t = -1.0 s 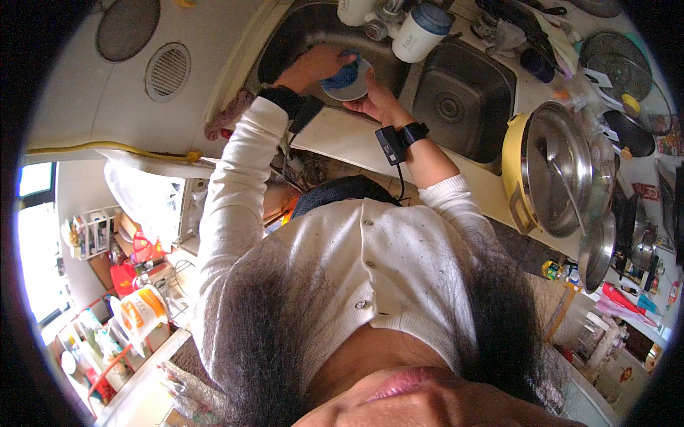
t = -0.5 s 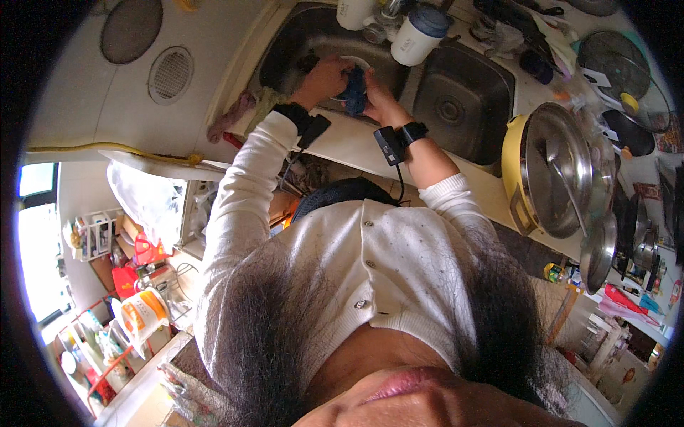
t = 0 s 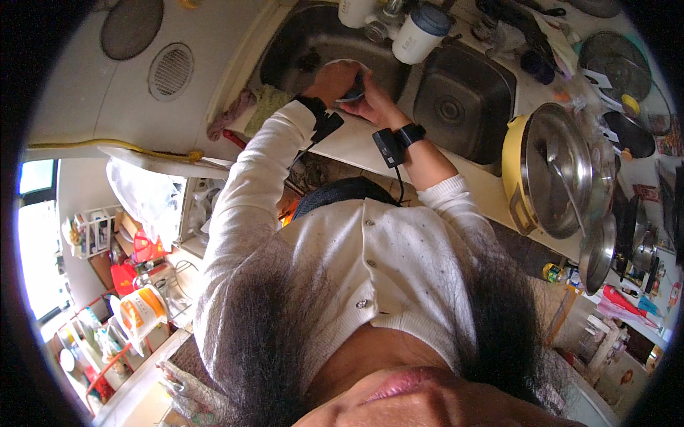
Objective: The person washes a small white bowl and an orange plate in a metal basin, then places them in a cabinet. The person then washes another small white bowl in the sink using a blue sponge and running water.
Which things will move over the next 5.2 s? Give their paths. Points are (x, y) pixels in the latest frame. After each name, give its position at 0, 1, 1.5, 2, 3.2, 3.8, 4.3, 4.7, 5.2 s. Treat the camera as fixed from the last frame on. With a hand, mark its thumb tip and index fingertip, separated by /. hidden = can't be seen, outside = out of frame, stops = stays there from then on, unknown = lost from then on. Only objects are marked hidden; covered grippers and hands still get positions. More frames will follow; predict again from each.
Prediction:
small white bowl: (348, 81) (358, 73) (366, 68) (386, 59) (433, 85) stops
blue sponge cloth: (354, 88) (349, 56) (314, 67) (332, 72) (325, 81) (360, 79) (353, 80) stops
left hand: (356, 80)/(355, 70) (360, 57)/(350, 41) (313, 76)/(309, 60) (329, 77)/(327, 65) (329, 80)/(331, 73) (358, 96)/(370, 68) (354, 85)/(353, 79) (353, 86)/(351, 83) (361, 89)/(359, 73)
right hand: (369, 69)/(347, 77) (375, 69)/(358, 70) (380, 62)/(377, 62) (387, 66)/(402, 48) (444, 87)/(449, 85) (356, 99)/(354, 93) (358, 87)/(360, 79) (360, 78)/(359, 73) (361, 78)/(361, 67)

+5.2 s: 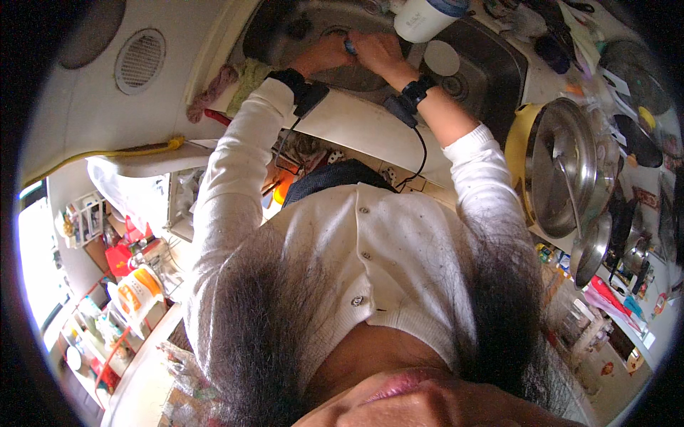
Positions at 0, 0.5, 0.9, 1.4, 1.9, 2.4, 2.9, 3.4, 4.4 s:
small white bowl: (441, 59) (439, 56) (432, 58) (451, 65) (440, 65) (484, 72) (437, 64) (453, 68) (430, 72)
blue sponge cloth: (349, 46) (344, 69) (337, 102) stops
left hand: (356, 61)/(355, 43) (337, 84)/(336, 60) (322, 118)/(329, 89) (329, 113)/(328, 94) (326, 110)/(327, 92) (327, 110)/(324, 92) (329, 111)/(325, 92) (330, 112)/(325, 95) (335, 115)/(329, 94)
right hand: (357, 49)/(357, 37) (435, 52)/(437, 45) (430, 70)/(431, 71) (460, 75)/(465, 72) (443, 81)/(437, 72) (476, 76)/(483, 77) (432, 78)/(439, 70) (449, 77)/(453, 74) (441, 82)/(443, 79)

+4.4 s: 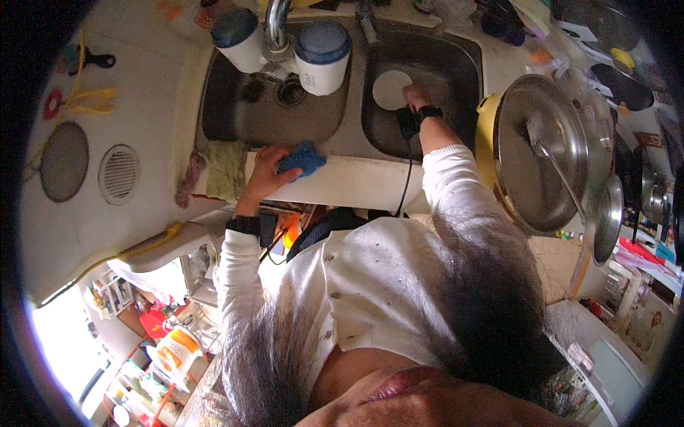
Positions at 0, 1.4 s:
small white bowl: (392, 90) (407, 100)
left hand: (298, 173)/(289, 154) (320, 150)/(299, 129)
right hand: (405, 97)/(408, 92) (420, 122)/(436, 98)

